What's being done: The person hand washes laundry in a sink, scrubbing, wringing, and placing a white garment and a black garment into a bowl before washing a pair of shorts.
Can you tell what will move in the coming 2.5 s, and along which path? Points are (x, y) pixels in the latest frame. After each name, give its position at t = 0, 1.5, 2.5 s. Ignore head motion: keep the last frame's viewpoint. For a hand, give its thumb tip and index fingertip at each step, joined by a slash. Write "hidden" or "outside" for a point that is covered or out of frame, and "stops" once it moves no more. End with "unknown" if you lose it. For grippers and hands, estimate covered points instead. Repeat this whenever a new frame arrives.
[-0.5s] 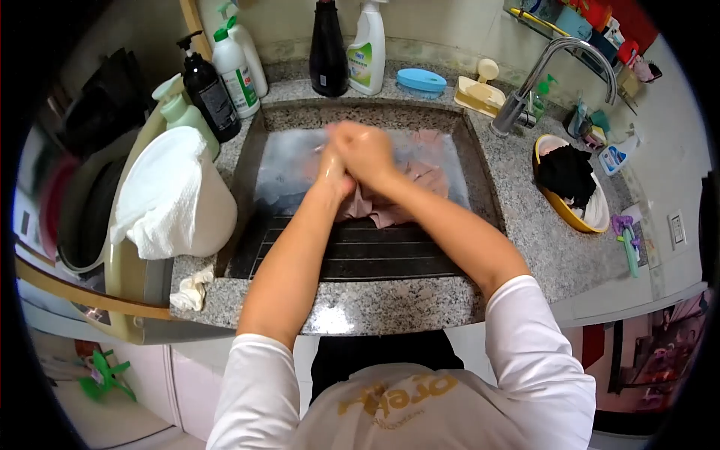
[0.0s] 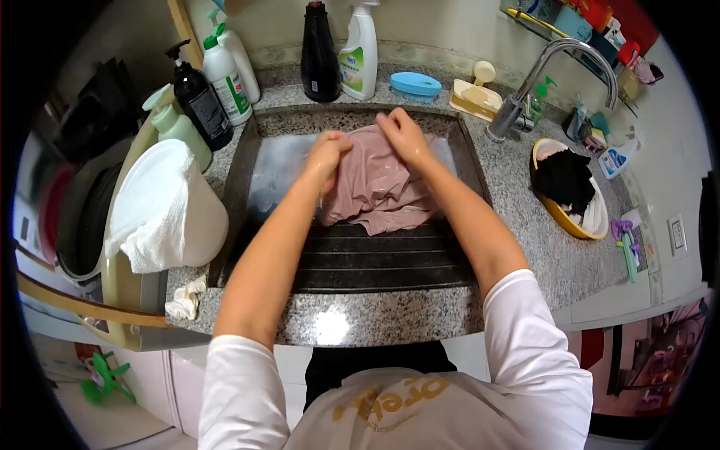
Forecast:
pink shorts: (377, 182) (374, 175) (423, 171)
left hand: (343, 135)/(346, 130) (348, 220)/(359, 194) (377, 165)/(381, 158)
right hand: (377, 123)/(383, 124) (373, 215)/(362, 205) (471, 101)/(455, 89)

